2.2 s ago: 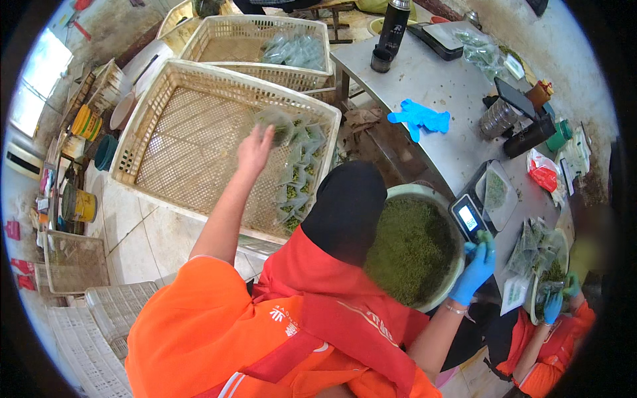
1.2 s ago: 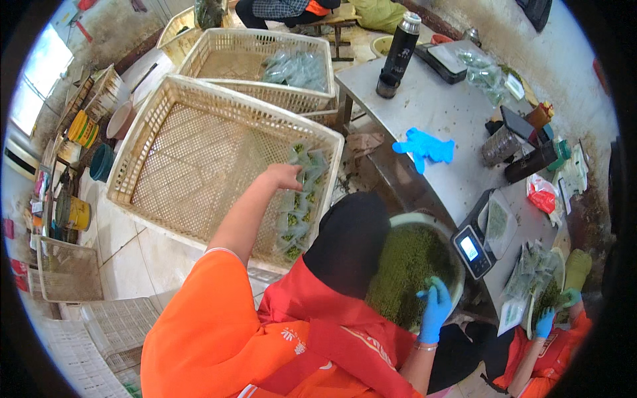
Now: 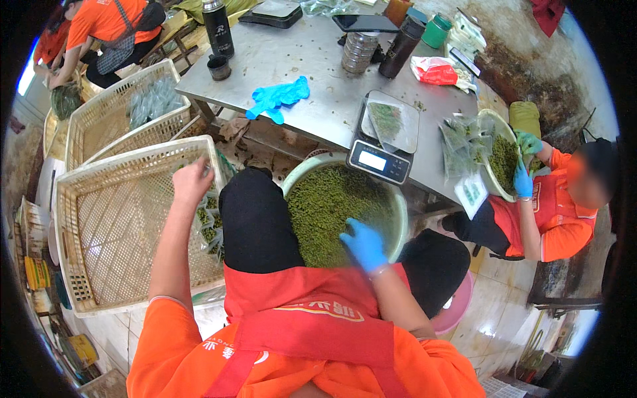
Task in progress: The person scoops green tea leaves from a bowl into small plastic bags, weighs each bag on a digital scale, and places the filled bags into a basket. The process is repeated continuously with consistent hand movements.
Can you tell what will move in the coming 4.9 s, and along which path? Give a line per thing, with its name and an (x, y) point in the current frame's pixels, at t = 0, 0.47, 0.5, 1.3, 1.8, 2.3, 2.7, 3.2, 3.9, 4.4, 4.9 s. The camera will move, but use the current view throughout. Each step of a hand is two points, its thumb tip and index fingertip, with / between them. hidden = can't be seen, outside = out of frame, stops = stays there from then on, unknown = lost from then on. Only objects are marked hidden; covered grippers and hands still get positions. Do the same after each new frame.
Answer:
left hand: (211, 171)/(205, 163) (340, 210)/(340, 203) (341, 211)/(340, 203) (339, 198)/(340, 194) (367, 173)/(390, 145) (364, 157)/(388, 132) (355, 199)/(364, 179) (351, 218)/(344, 218) (341, 216)/(337, 220) (348, 219)/(346, 222) (346, 228)/(342, 230)
right hand: (343, 235)/(349, 223) (361, 214)/(363, 204) (366, 207)/(369, 194) (398, 160)/(397, 154) (395, 157)/(390, 159) (389, 163)/(385, 166) (375, 203)/(376, 196) (360, 213)/(361, 207) (386, 204)/(385, 195) (361, 217)/(360, 201) (357, 220)/(357, 215)

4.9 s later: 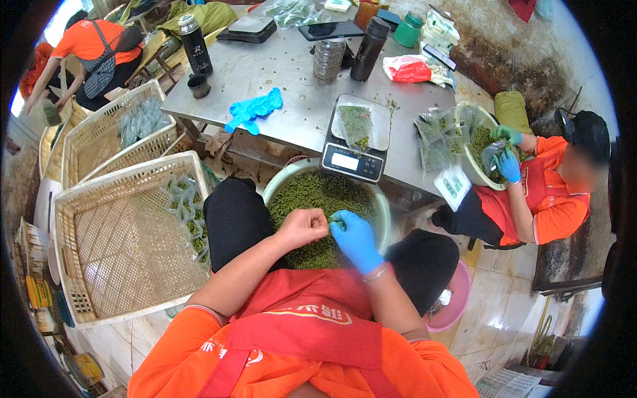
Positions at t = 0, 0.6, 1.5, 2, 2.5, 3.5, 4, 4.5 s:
small clear plastic bag of green leaves: (354, 124) (355, 125) (315, 149) (312, 145) (293, 147) (151, 222) (165, 228) (177, 221)
small clear plastic bag of green leaves: hidden hidden hidden hidden (433, 157) (356, 125) stops
left hand: (326, 230)/(322, 232) (295, 157)/(297, 158) (315, 165)/(304, 138) (299, 166)/(301, 140) (301, 154)/(283, 142) (160, 223)/(152, 225) (175, 224)/(171, 221) (196, 234)/(191, 227)
right hand: (337, 222)/(337, 217) (360, 166)/(361, 148) (321, 174)/(314, 154) (313, 176)/(302, 160) (427, 181)/(440, 166) (358, 201)/(354, 190) (344, 219)/(340, 208) (344, 223)/(341, 213)

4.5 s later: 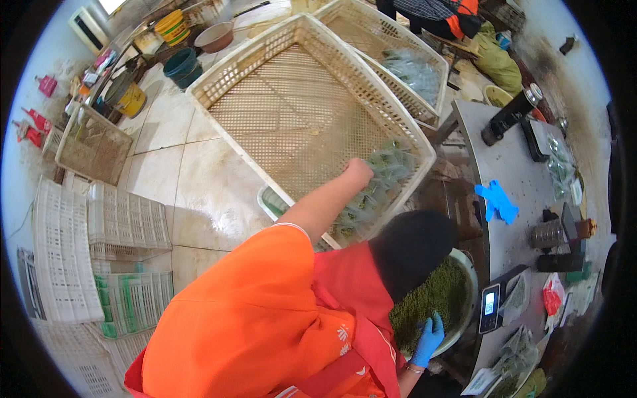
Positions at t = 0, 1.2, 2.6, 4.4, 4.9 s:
left hand: (358, 188)/(360, 179) (430, 320)/(430, 317) (447, 300)/(450, 296) (453, 318)/(459, 315) (445, 310)/(444, 309)
right hand: (429, 320)/(434, 312) (441, 328)/(447, 324) (493, 305)/(501, 303) (464, 331)/(469, 328) (451, 320)/(455, 316)

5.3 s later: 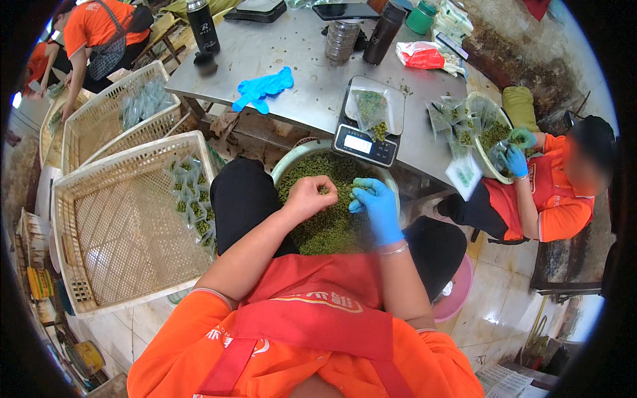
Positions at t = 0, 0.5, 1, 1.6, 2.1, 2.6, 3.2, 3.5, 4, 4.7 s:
small clear plastic bag of green leaves: (371, 109) (371, 109) (371, 109) (371, 109) (351, 104) (316, 128) (325, 126) (329, 128) (330, 132) (313, 125)
left hand: (335, 196)/(332, 196) (337, 213)/(334, 209) (332, 221)/(331, 215) (299, 132)/(300, 127) (318, 132)/(312, 115) (317, 141)/(306, 118) (314, 148)/(313, 117) (314, 147)/(320, 117) (322, 147)/(320, 117) (315, 133)/(297, 117)
right hand: (357, 190)/(355, 182) (363, 207)/(360, 202) (386, 167)/(380, 163) (382, 169)/(385, 154) (355, 127)/(352, 119) (323, 139)/(321, 122) (326, 155)/(319, 141) (326, 155)/(319, 145) (342, 162)/(334, 145) (434, 130)/(442, 119)

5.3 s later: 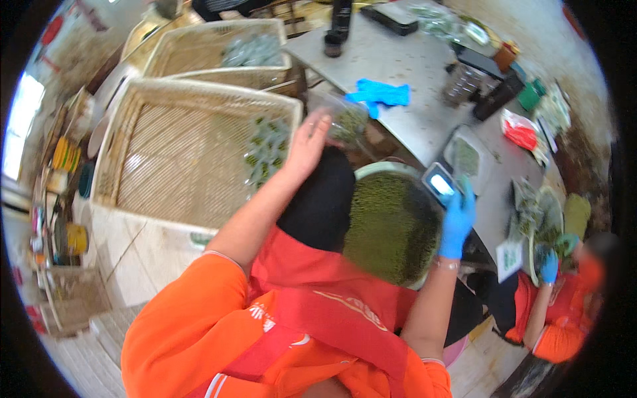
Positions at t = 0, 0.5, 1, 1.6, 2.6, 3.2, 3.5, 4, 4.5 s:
small clear plastic bag of green leaves: (341, 119) (235, 172) hidden hidden hidden hidden hidden hidden hidden
left hand: (323, 121)/(324, 111) (245, 179)/(230, 172) (306, 162)/(305, 145) (393, 228)/(403, 216) (399, 222)/(406, 207) (394, 226)/(397, 220) (389, 229)/(390, 222) (390, 232)/(388, 224) (387, 235)/(385, 226)
right hand: (456, 194)/(462, 179) (408, 234)/(411, 221) (374, 251)/(381, 246) (445, 200)/(460, 177) (424, 215)/(427, 212) (401, 232)/(407, 218) (398, 231)/(401, 225) (396, 228)/(396, 228) (396, 233)/(396, 231)

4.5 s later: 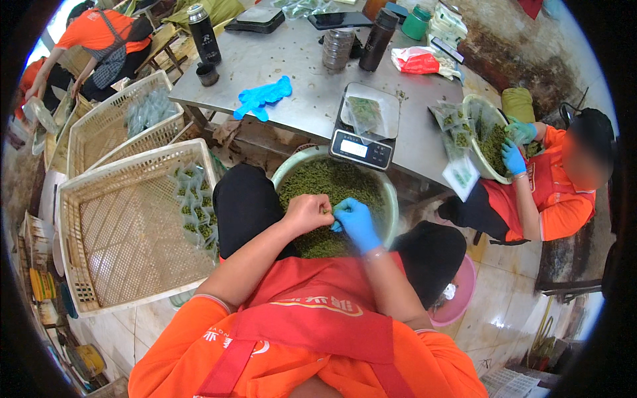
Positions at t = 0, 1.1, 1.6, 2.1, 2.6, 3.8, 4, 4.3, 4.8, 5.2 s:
small clear plastic bag of green leaves: (364, 114) (364, 114) (364, 114) (364, 114) (364, 114) (364, 114) (364, 114) (364, 114) (366, 115) (319, 129)
left hand: (329, 216)/(324, 210) (335, 202)/(334, 181) (331, 209)/(335, 193) (308, 155)/(306, 151) (321, 202)/(326, 193) (329, 225)/(326, 220) (329, 212)/(328, 202) (319, 159)/(316, 151) (308, 147)/(305, 137) (314, 147)/(306, 125)
right hand: (339, 210)/(338, 209) (334, 211)/(331, 198) (357, 205)/(360, 196) (354, 173)/(353, 167) (329, 213)/(328, 212) (354, 228)/(353, 222) (367, 197)/(366, 188) (375, 174)/(372, 163) (364, 154)/(369, 137) (336, 144)/(332, 139)

